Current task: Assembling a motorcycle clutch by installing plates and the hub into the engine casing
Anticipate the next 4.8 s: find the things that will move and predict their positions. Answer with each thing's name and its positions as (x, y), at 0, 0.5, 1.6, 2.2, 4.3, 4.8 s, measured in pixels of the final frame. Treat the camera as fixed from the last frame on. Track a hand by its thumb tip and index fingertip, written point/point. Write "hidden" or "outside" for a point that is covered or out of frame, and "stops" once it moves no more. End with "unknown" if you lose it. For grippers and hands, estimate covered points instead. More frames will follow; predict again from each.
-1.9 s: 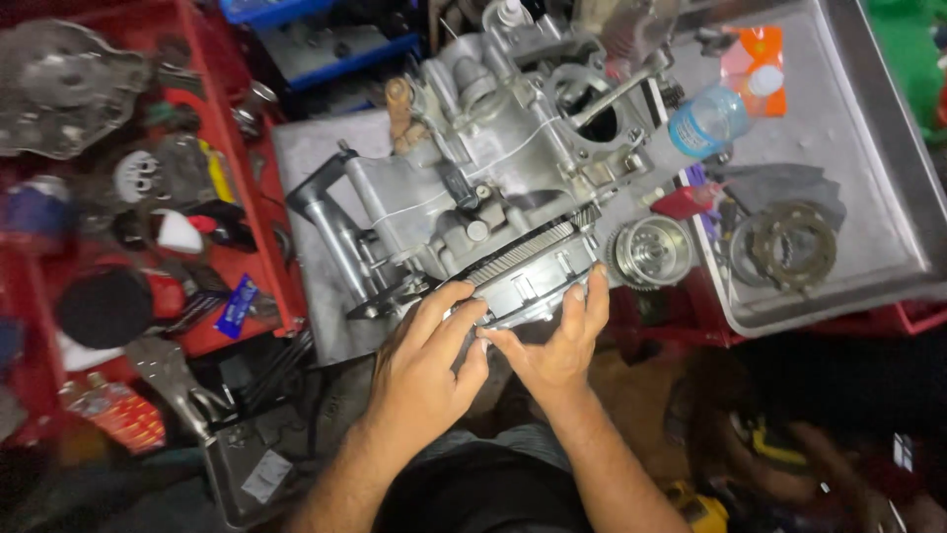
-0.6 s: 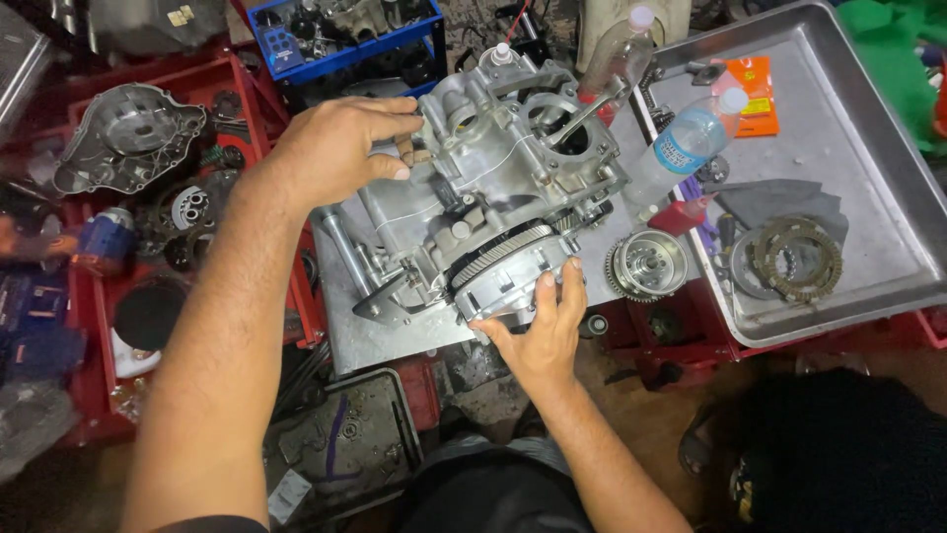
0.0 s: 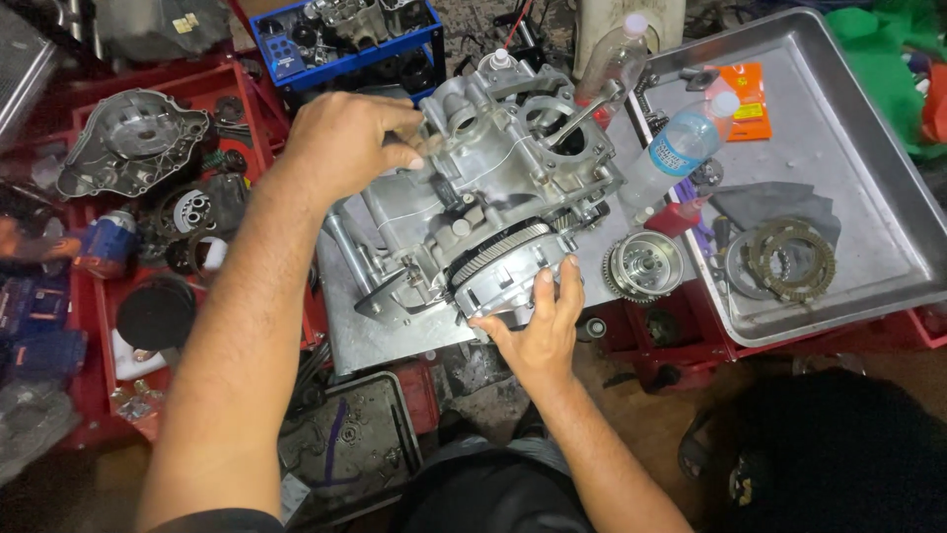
left hand: (417, 168)/(421, 118) (416, 184)/(424, 118) (484, 350)/(465, 313) (507, 347)/(496, 325) unknown
right hand: (473, 320)/(546, 276) (473, 322)/(546, 275) (520, 317)/(548, 295) (553, 297)/(546, 294) (510, 280)/(512, 250) (528, 269)/(524, 235)

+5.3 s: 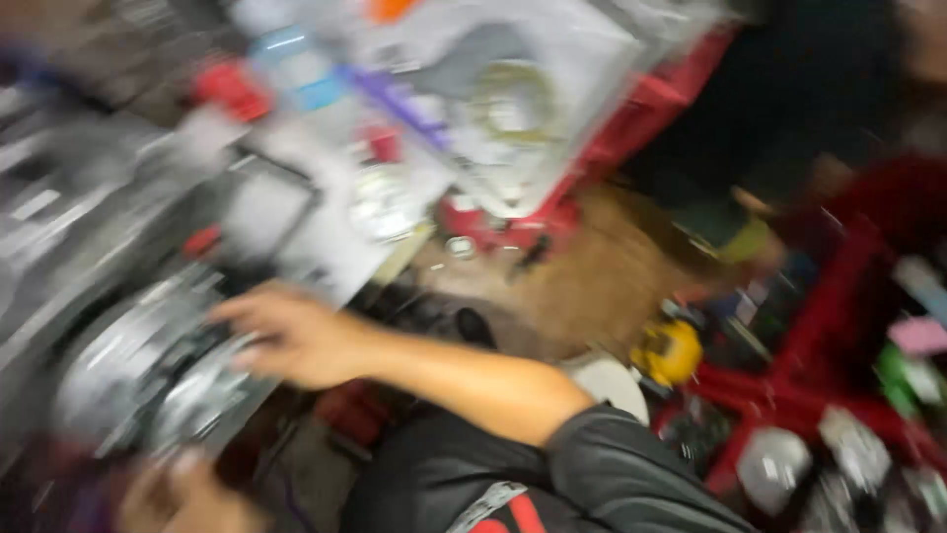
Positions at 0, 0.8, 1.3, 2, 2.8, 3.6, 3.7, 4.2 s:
silver clutch hub plate: (204, 397) (430, 293) outside (459, 12) stops
stack of clutch friction plates: (512, 104) (512, 104) (512, 104) (512, 104) (518, 83) (518, 94) (517, 89) (483, 160)
left hand: (192, 459)/(173, 468) (363, 382)/(364, 359) (404, 431)/(397, 436) (409, 473)/(419, 481) (398, 449)/(413, 471) (394, 439)/(396, 444) (391, 438)/(391, 440) (371, 387)/(370, 373)
right hand: (234, 368)/(208, 322) (461, 282)/(458, 281) (465, 3)/outside (482, 47)/(476, 31) (499, 128)/(520, 116) (508, 138)/(512, 118) (507, 131)/(514, 115) (521, 157)/(506, 170)

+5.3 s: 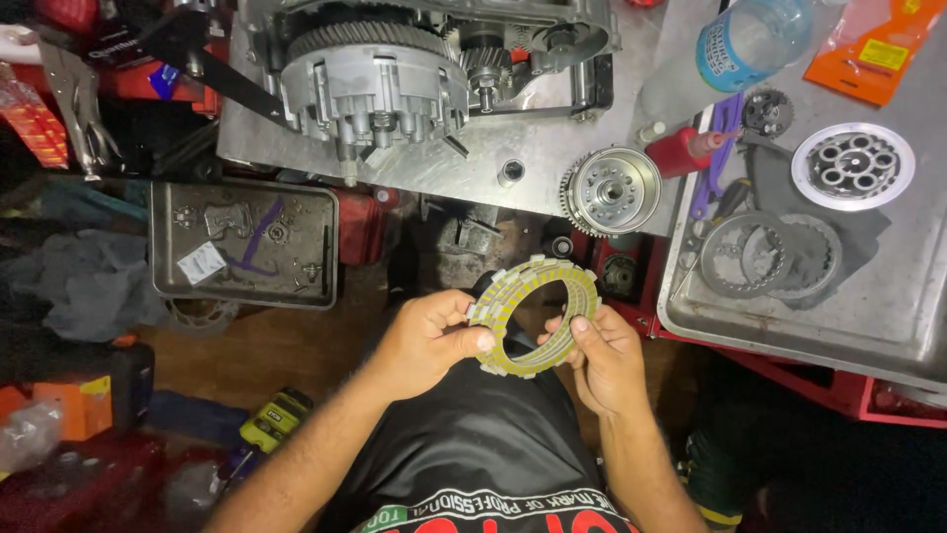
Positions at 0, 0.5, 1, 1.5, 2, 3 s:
stack of clutch friction plates: (536, 318) (806, 267) hidden hidden hidden (800, 235)
single clutch friction plate: (530, 312) (474, 326) (410, 333) (285, 302) (178, 274) (370, 283)
left hand: (493, 335)/(490, 326) (420, 323)/(418, 265) (355, 332)/(362, 291) (199, 343)/(219, 266) (118, 323)/(108, 235) (328, 265)/(339, 246)
right hand: (575, 324)/(569, 316) (782, 324)/(808, 308) unknown

